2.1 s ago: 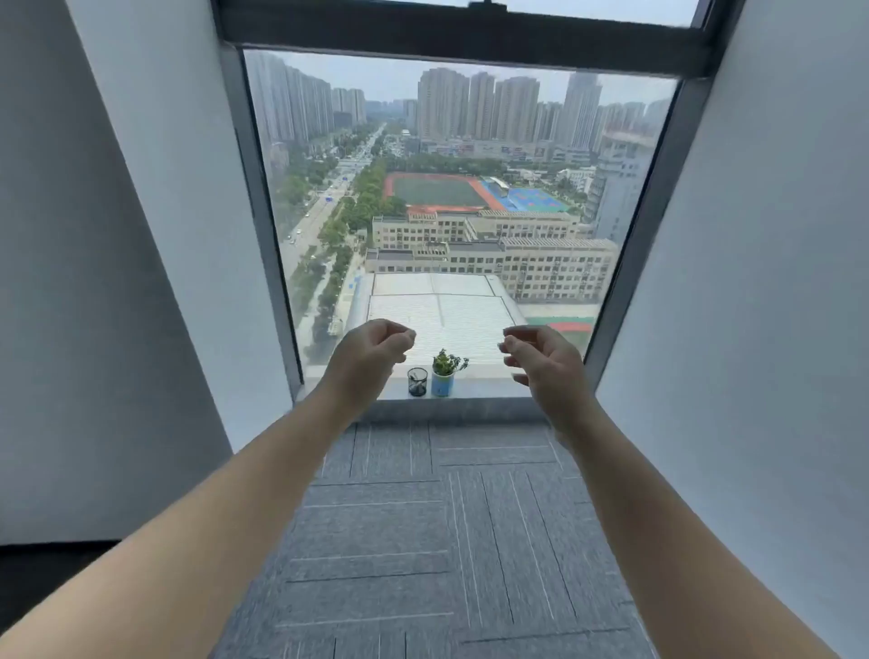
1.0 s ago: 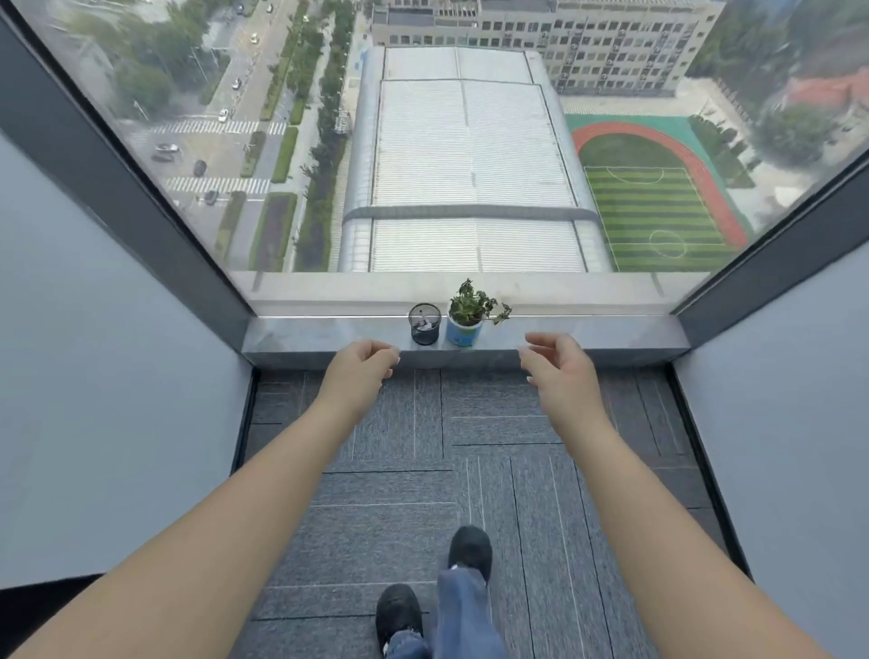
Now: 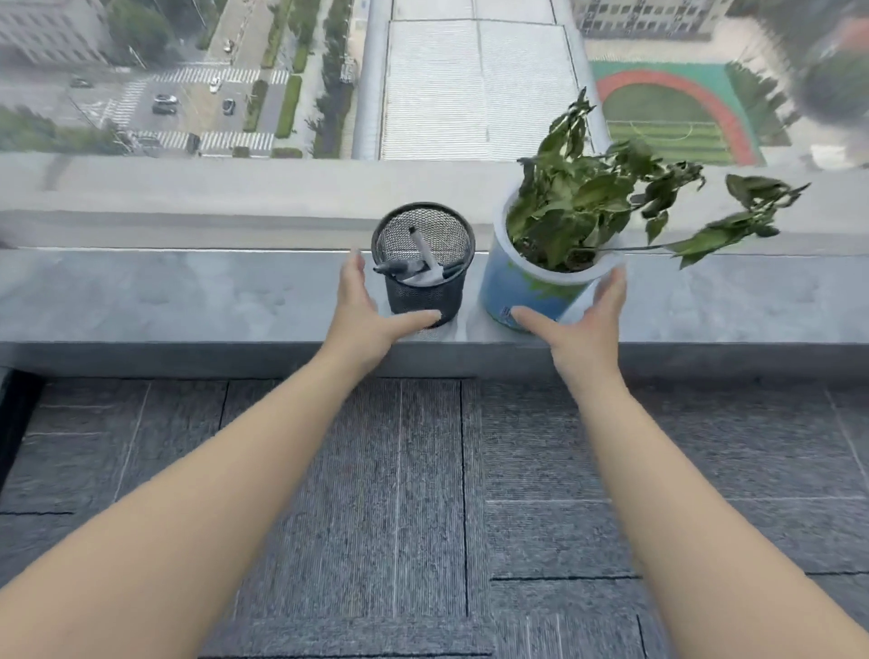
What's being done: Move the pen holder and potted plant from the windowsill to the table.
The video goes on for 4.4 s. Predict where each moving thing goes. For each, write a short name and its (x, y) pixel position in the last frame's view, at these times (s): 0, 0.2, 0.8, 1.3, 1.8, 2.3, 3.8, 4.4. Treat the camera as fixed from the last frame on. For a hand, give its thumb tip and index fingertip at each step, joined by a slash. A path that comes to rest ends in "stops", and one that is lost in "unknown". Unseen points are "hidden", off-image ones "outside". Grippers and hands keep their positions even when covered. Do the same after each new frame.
black mesh pen holder: (424, 265) (423, 265) (407, 287) outside hidden hidden hidden hidden
leafy plant in blue pot: (549, 247) (549, 255) (534, 263) hidden hidden hidden hidden hidden
left hand: (434, 316)/(363, 253) (446, 311)/(397, 252) (444, 318)/(388, 278) unknown
right hand: (512, 304)/(608, 260) (495, 293)/(591, 253) (488, 304)/(565, 268) unknown

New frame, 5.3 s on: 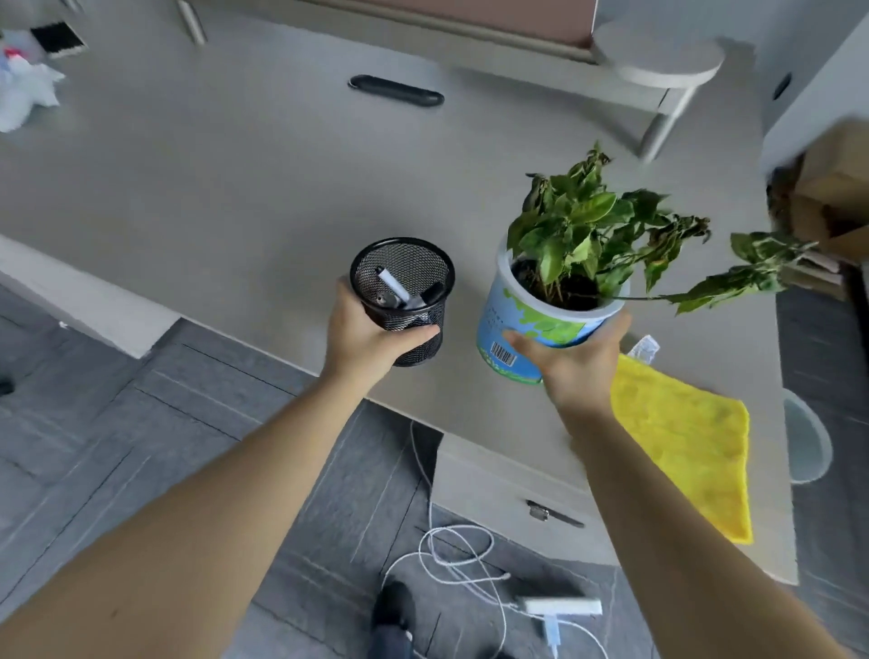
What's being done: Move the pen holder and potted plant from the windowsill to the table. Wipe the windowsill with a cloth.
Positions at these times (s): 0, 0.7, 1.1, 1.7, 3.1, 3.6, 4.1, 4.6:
leafy plant in blue pot: (551, 295) (527, 284) (527, 284) (527, 284) hidden hidden hidden hidden
yellow cloth: (683, 442) (683, 442) (658, 443) (658, 442) hidden hidden hidden outside
left hand: (444, 331)/(385, 283) (427, 338)/(404, 299) (521, 374)/(509, 368) (657, 406)/(627, 402) unknown
right hand: (504, 334)/(580, 305) (500, 335)/(561, 295) (698, 400)/(693, 381) (702, 429)/(721, 448) unknown

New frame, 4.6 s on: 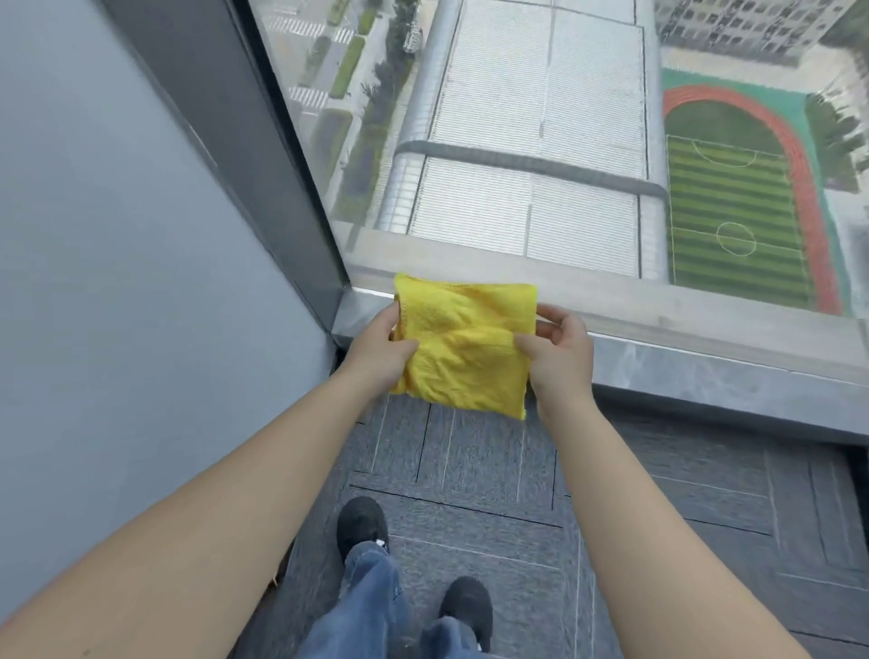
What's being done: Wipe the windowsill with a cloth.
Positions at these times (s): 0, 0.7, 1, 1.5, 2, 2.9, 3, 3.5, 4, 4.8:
yellow cloth: (464, 345) (441, 335) (432, 338) (440, 331) (432, 341) (391, 346) (390, 341) (340, 342) (358, 370) (384, 353)
left hand: (414, 338)/(421, 300) (413, 326)/(409, 304) (394, 332)/(394, 319) (364, 336)/(363, 324) (339, 358)/(333, 342) (307, 367)/(306, 354) (304, 366)/(302, 353) (295, 378)/(293, 364) (297, 385)/(307, 376) (316, 344)/(326, 340)
right hand: (516, 338)/(529, 309) (469, 333)/(472, 315) (439, 333)/(441, 311) (410, 327)/(433, 309) (406, 349)/(416, 323) (367, 356)/(374, 330) (360, 347)/(376, 323) (319, 348)/(318, 324) (339, 383)/(330, 360) (361, 361)/(359, 337)

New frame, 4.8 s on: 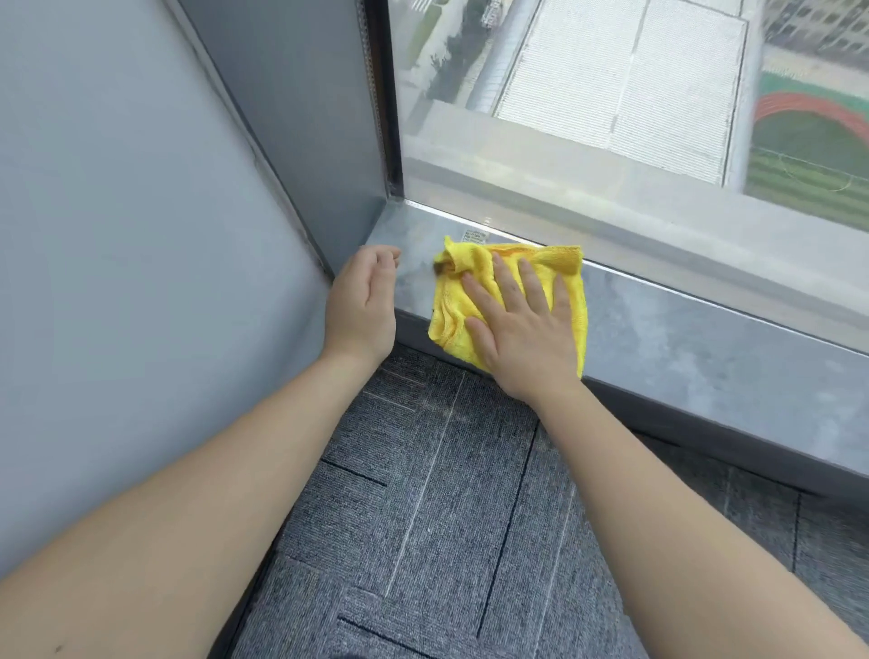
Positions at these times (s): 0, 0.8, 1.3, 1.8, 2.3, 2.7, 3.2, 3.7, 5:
yellow cloth: (509, 303) (551, 299) (676, 310) (646, 277) (726, 257) (702, 244) (757, 253) (711, 240) (765, 262)
left hand: (389, 253)/(403, 258) (466, 263)/(469, 256) (540, 283)/(542, 266) (568, 250)/(558, 234) (595, 234)/(593, 218) (622, 229)/(620, 211) (630, 228)/(638, 213) (629, 208)/(620, 205) (662, 232)/(656, 213)
right hand: (465, 312)/(464, 267) (504, 304)/(514, 258) (630, 276)/(675, 269) (610, 281)/(602, 244) (679, 229)/(727, 219) (663, 242)/(672, 207) (712, 228)/(757, 217) (680, 245)/(677, 212) (726, 238)/(765, 230)

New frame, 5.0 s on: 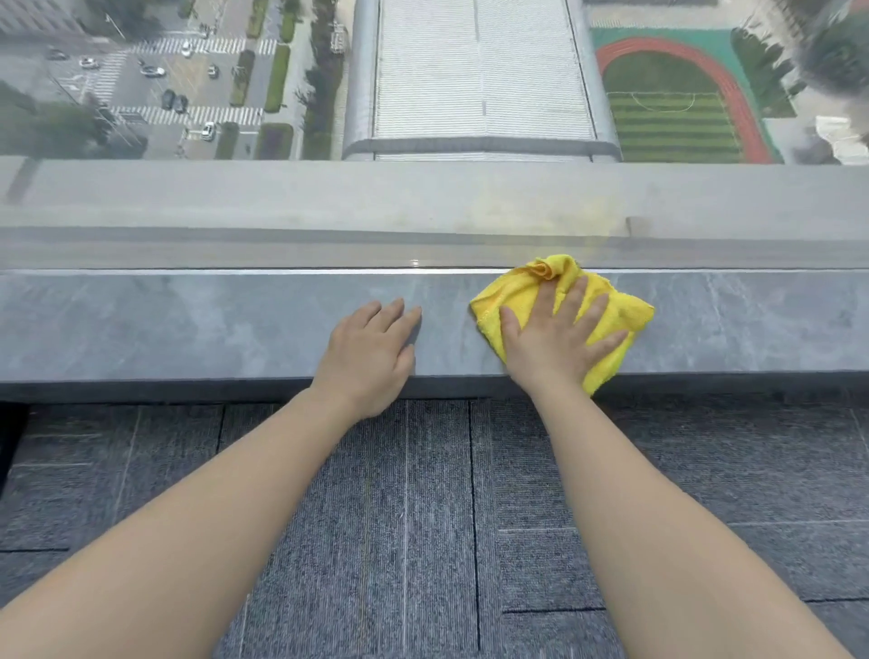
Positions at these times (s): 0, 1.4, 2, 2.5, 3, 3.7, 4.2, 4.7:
yellow cloth: (559, 319) (568, 352) (670, 320) (585, 317) (670, 310) (666, 305) (653, 295) (701, 308)
left hand: (411, 344)/(415, 304) (483, 379)/(476, 339) (515, 340)/(508, 317) (502, 337)/(486, 306) (529, 327)/(517, 296) (550, 309)/(533, 290) (525, 302)/(509, 278) (579, 306)/(562, 280)
right hand: (506, 307)/(550, 276) (518, 354)/(545, 309) (612, 305)/(660, 278) (545, 334)/(543, 285) (630, 296)/(657, 275) (621, 309)/(644, 266) (602, 275)/(648, 257) (656, 299)/(690, 269)

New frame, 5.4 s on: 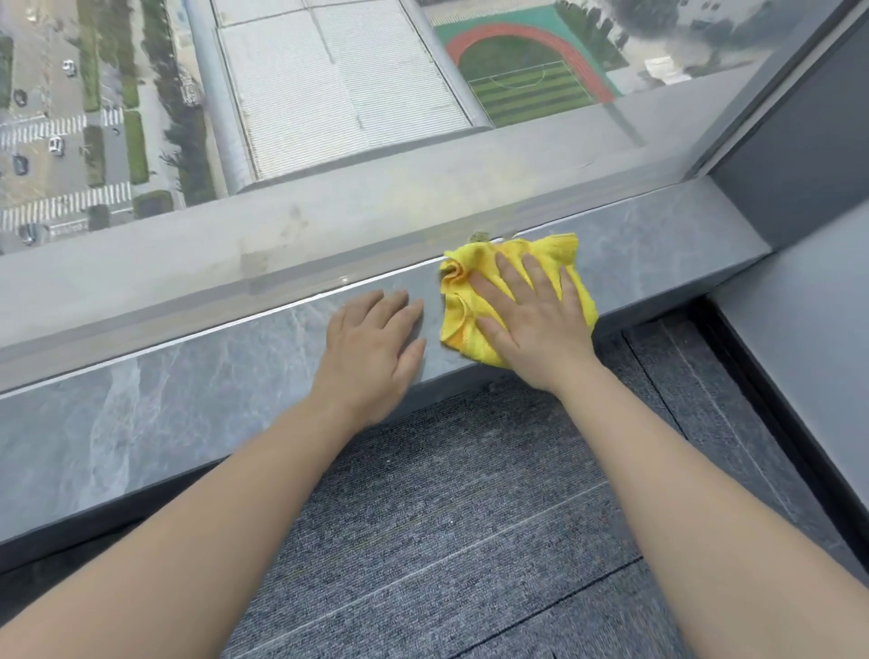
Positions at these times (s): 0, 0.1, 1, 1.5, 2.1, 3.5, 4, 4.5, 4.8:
yellow cloth: (516, 296) (545, 291) (568, 282) (564, 298) (603, 367) outside hidden hidden hidden
left hand: (424, 338)/(417, 303) (436, 336)/(429, 296) (471, 319)/(464, 278) (490, 356)/(480, 300) (458, 450)/(457, 382) outside/(202, 628) unknown
right hand: (477, 310)/(472, 266) (506, 295)/(516, 250) (527, 285)/(547, 240) (514, 301)/(532, 254) (553, 353)/(602, 318) outside/(345, 657) unknown

